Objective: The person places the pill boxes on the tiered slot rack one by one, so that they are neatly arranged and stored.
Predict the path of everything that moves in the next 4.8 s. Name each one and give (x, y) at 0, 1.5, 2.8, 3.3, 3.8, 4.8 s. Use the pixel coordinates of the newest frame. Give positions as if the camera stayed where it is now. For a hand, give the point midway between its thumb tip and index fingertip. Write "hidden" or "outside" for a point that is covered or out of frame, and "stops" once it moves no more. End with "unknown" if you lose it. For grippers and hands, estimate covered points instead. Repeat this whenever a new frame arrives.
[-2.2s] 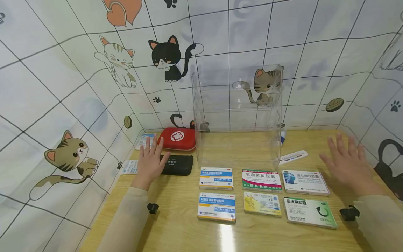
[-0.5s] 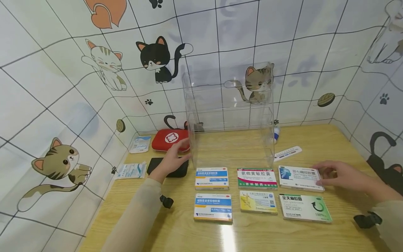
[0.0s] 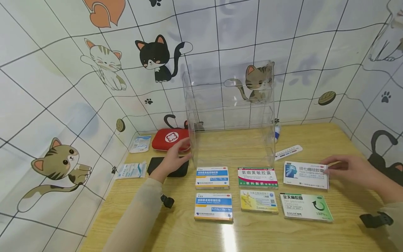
white pill box with blue head graphic: (306, 175) (222, 62) (203, 75) stops
right hand: (323, 168) (241, 57) (242, 102) (283, 148) (315, 190) (329, 191)

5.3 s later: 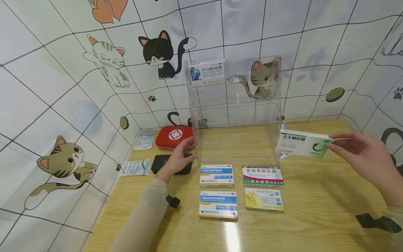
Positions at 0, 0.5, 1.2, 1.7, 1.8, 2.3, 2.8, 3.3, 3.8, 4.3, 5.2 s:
white and green pill box: (303, 143) (284, 82) (259, 49) (252, 62) (252, 63) (252, 67) stops
white, magenta and green pill box: (263, 175) (263, 175) (263, 175) (263, 175) (263, 175) (263, 175) (263, 175) (263, 175) (263, 175) (264, 176) (240, 130)
right hand: (333, 142) (313, 80) (284, 41) (273, 52) (273, 53) (276, 64) (278, 125) (283, 165) (281, 172) (284, 169) (263, 125)

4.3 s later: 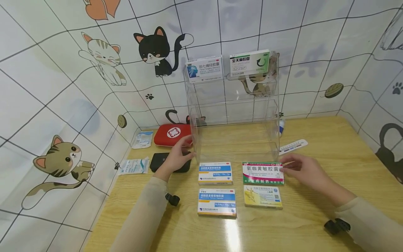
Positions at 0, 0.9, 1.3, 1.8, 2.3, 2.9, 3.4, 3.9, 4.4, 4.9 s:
white, magenta and green pill box: (263, 173) (238, 128) (224, 96) (211, 87) (210, 92) stops
yellow and white pill box: (263, 196) (263, 196) (263, 196) (263, 196) (263, 196) (263, 196) (263, 196) (262, 196) (264, 196) (261, 172)
right hand: (283, 166) (261, 122) (247, 91) (232, 81) (232, 88) (257, 141) (272, 177) (278, 195) (280, 193) (280, 167)

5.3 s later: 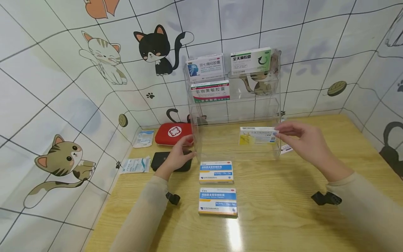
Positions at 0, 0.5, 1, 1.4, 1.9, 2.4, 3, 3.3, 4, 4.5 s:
yellow and white pill box: (258, 136) (255, 88) (254, 70) (252, 79) (253, 86) stops
right hand: (279, 132) (278, 84) (275, 65) (272, 71) (269, 78) (255, 112) (236, 163) (233, 169) (232, 170) (232, 166)

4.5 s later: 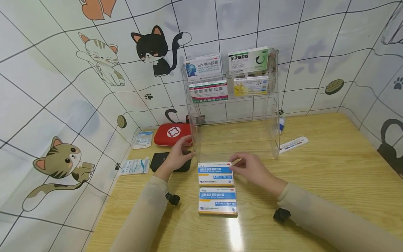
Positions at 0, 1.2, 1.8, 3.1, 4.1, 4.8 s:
blue, white and orange pill box: (215, 174) (219, 107) (215, 108) (212, 111) stops
blue, white and orange pill box: (218, 201) (218, 201) (218, 201) (218, 201) (219, 200) (230, 173)
right hand: (231, 166) (239, 103) (232, 103) (233, 177) (235, 198) (249, 168)

